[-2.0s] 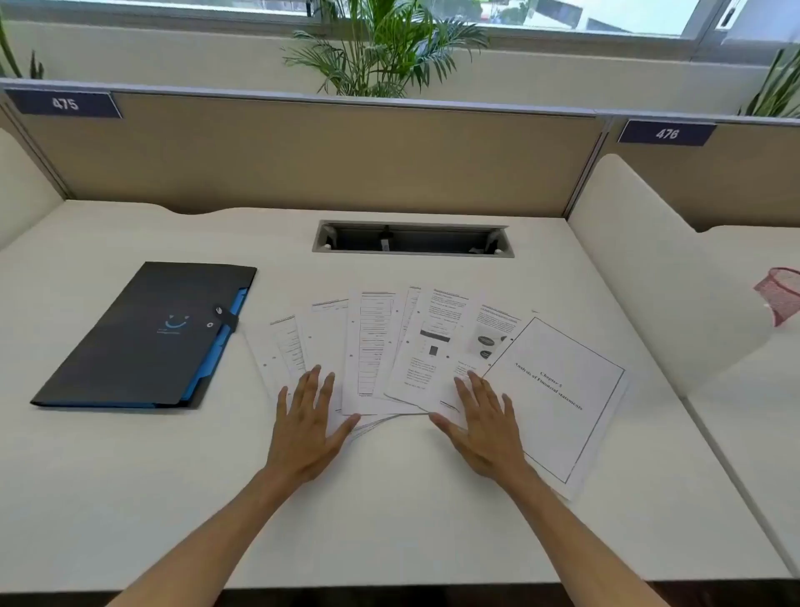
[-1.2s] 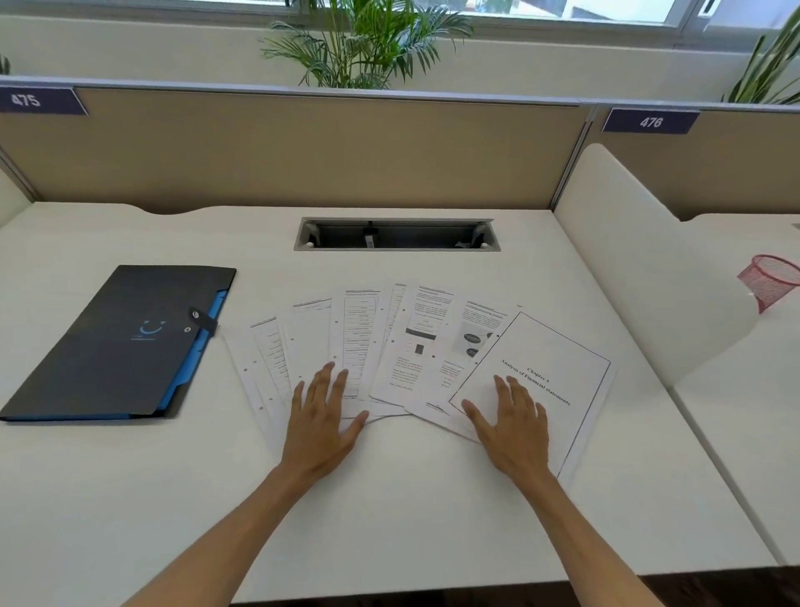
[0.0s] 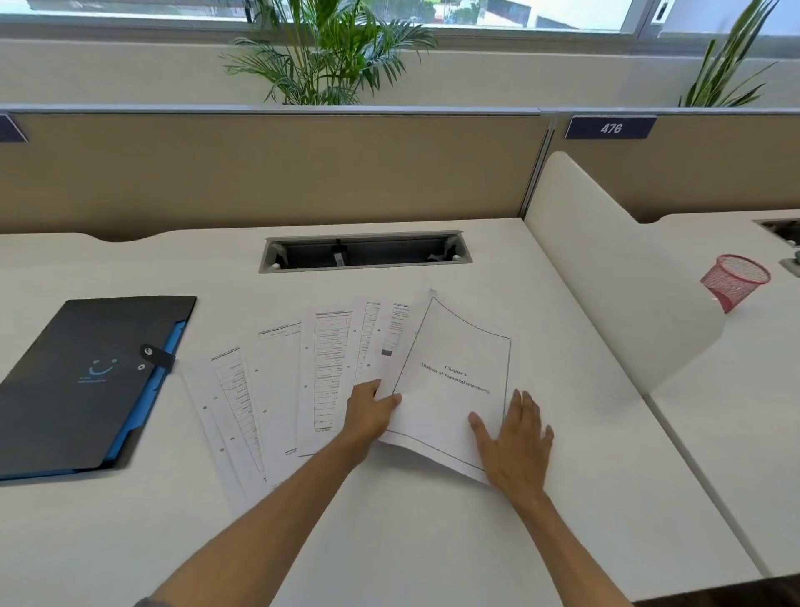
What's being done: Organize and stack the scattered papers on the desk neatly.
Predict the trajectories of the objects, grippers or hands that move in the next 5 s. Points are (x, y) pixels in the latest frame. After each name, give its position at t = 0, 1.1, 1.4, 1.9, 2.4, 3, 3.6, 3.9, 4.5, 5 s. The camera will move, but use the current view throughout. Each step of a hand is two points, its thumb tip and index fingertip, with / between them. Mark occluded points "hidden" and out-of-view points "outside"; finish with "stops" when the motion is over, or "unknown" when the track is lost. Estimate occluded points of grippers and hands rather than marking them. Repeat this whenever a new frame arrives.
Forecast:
paper stack with bordered title page: (448, 388) (416, 376) (409, 340) (390, 315) (376, 380) (368, 385) (387, 363) (384, 359) (391, 394) (420, 379)
left hand: (395, 394)/(394, 386) (374, 381)/(376, 366) (363, 374)/(364, 353) (326, 315)/(332, 304) (321, 320)/(326, 302) (322, 317)/(319, 295) (358, 387)/(354, 372) (347, 372)/(348, 355) (356, 385)/(356, 381) (305, 387)/(295, 391)
right hand: (477, 414)/(522, 392) (461, 389)/(498, 369) (454, 348)/(454, 341) (425, 326)/(423, 322) (427, 322)/(432, 312) (436, 317)/(448, 285) (413, 377)/(415, 372) (420, 363)/(424, 358) (428, 397)/(426, 390) (452, 391)/(453, 385)

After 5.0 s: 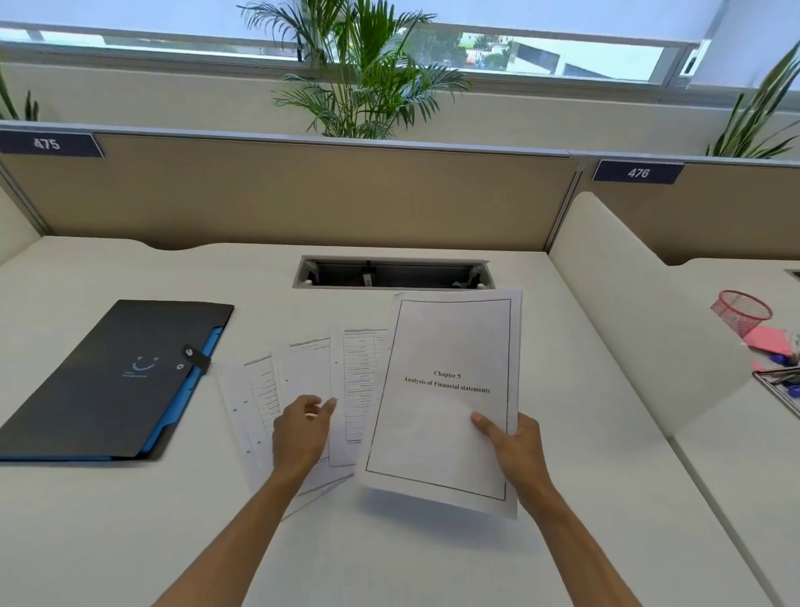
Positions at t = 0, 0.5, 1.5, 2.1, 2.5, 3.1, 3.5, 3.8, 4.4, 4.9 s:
paper stack with bordered title page: (445, 398) (461, 399) (447, 372) (415, 347) (401, 334) (404, 343) (405, 383) (407, 386) (398, 372) (406, 369)
printed sheets with tables: (340, 394) (340, 394) (343, 364) (329, 345) hidden hidden hidden hidden hidden hidden
left hand: (332, 398)/(321, 401) (355, 421)/(280, 392) (323, 401)/(327, 373) (330, 392)/(353, 377) (351, 357)/(356, 345) (360, 367)/(362, 351) (364, 350)/(367, 340) (364, 347)/(364, 334) (364, 402)/(364, 391) (288, 416)/(233, 427)
right hand: (474, 414)/(475, 408) (488, 415)/(489, 410) (481, 386)/(480, 384) (457, 359)/(461, 343) (447, 347)/(470, 310) (434, 349)/(439, 341) (445, 334)/(449, 326) (450, 330)/(458, 321) (434, 405)/(433, 409) (446, 391)/(446, 387)

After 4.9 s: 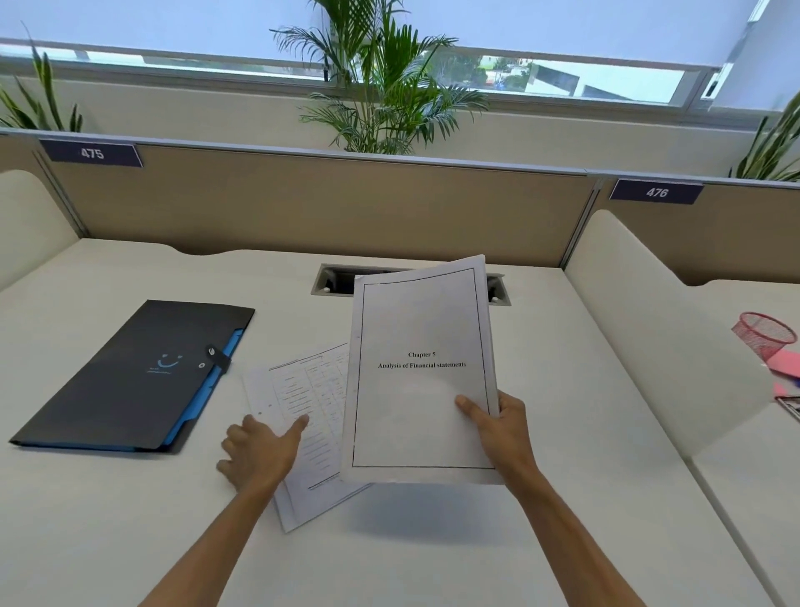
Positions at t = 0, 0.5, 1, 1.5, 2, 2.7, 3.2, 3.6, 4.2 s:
paper stack with bordered title page: (420, 375) (414, 382) (405, 374) (404, 346) (409, 339) (400, 356) (402, 364) (402, 363) (363, 305)
printed sheets with tables: (312, 426) (314, 421) (315, 377) hidden hidden hidden hidden hidden hidden
left hand: (303, 417)/(250, 425) (305, 426)/(298, 427) (339, 390)/(339, 374) (317, 344)/(351, 344) (359, 364)/(365, 362) (367, 325)/(371, 323) (370, 336)/(371, 328) (372, 338)/(370, 326) (322, 305)/(314, 298)
right hand: (459, 398)/(459, 395) (453, 401)/(454, 397) (452, 385)/(456, 375) (457, 363)/(477, 328) (438, 351)/(440, 353) (440, 322)/(444, 320) (435, 335)/(440, 328) (434, 340)/(441, 328) (439, 371)/(439, 363)

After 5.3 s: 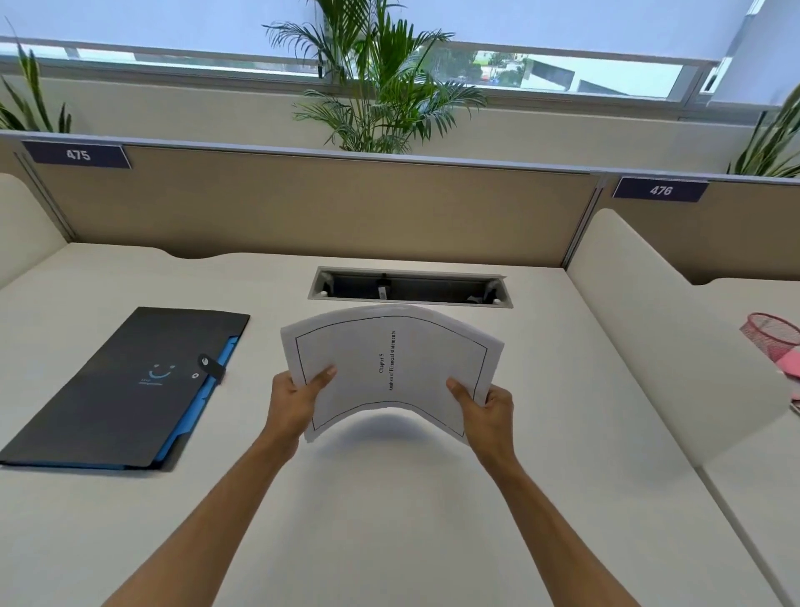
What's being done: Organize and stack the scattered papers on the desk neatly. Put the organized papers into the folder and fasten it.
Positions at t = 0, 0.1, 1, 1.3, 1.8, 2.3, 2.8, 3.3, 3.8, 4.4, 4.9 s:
paper stack with bordered title page: (392, 363) (392, 362) (398, 382) (404, 370) (424, 363) (405, 344) (404, 344) (397, 352) (396, 374) (395, 394) (391, 404)
left hand: (332, 365)/(328, 358) (329, 364)/(325, 356) (330, 370)/(328, 360) (338, 339)/(341, 348) (368, 311)/(369, 294) (376, 357)/(376, 343) (365, 351)/(371, 357) (362, 365)/(362, 355) (347, 389)/(329, 357) (348, 405)/(332, 375) (344, 417)/(329, 388)
right hand: (451, 380)/(451, 396) (451, 377)/(449, 386) (453, 389)/(461, 381) (451, 342)/(477, 289) (433, 337)/(446, 357) (440, 345)/(438, 345) (433, 352)/(437, 365) (435, 380)/(434, 375) (442, 383)/(466, 355) (448, 403)/(455, 386) (447, 413)/(448, 400)

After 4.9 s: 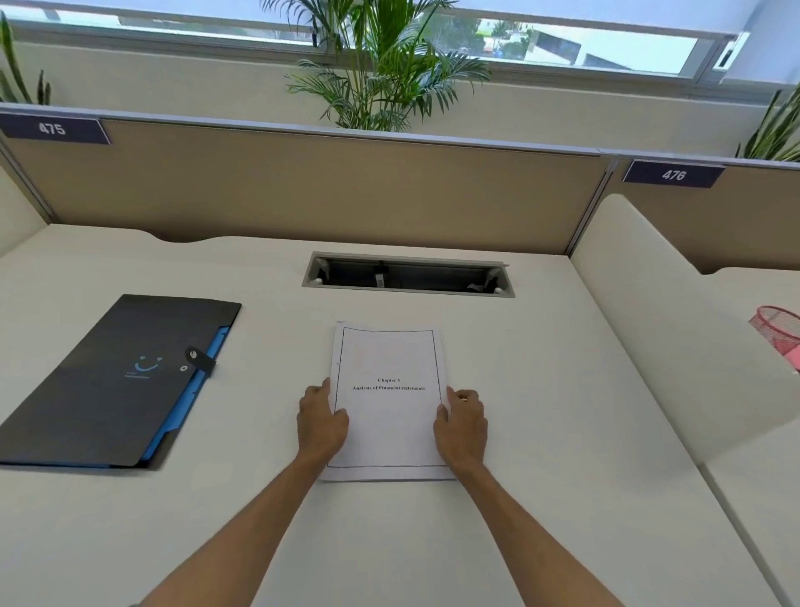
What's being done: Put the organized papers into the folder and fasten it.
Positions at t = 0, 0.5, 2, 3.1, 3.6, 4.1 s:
black and blue smiley folder: (122, 379) (122, 379) (122, 379) (142, 390) (202, 385) (221, 392)
left hand: (339, 412)/(324, 382) (340, 406)/(323, 386) (116, 382)/(85, 359) (58, 433)/(71, 414) (133, 420)/(131, 401) (149, 425)/(139, 421)
right hand: (446, 409)/(447, 394) (437, 389)/(453, 378) (192, 398)/(220, 372) (186, 435)/(199, 410) (253, 430)/(272, 397) (260, 427)/(285, 408)

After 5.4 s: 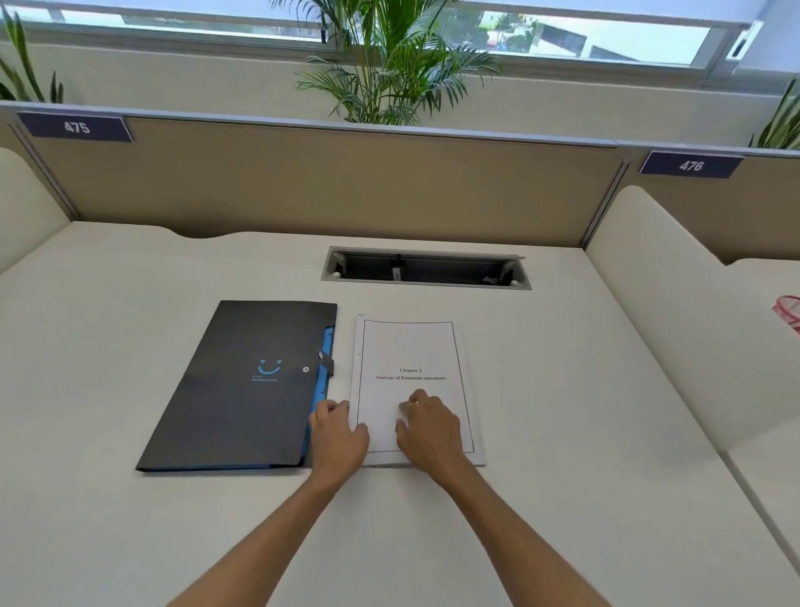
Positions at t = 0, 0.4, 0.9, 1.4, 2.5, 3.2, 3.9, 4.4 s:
paper stack with bordered title page: (412, 387) (412, 386) (404, 358) (391, 372) (400, 378) (393, 375) (373, 380) (381, 381)
black and blue smiley folder: (254, 383) (254, 383) (254, 383) (254, 383) (252, 383) (250, 385) (275, 400) (282, 401)
left hand: (361, 422)/(351, 408) (368, 412)/(369, 401) (352, 396)/(357, 383) (340, 411)/(348, 397) (320, 395)/(276, 363) (285, 376)/(280, 375) (316, 378)/(309, 378) (325, 381)/(321, 380)
right hand: (403, 415)/(405, 409) (406, 415)/(405, 403) (448, 383)/(450, 383) (432, 395)/(424, 388) (445, 397)/(433, 390) (439, 395)/(428, 388) (413, 397)/(402, 391) (426, 395)/(420, 391)

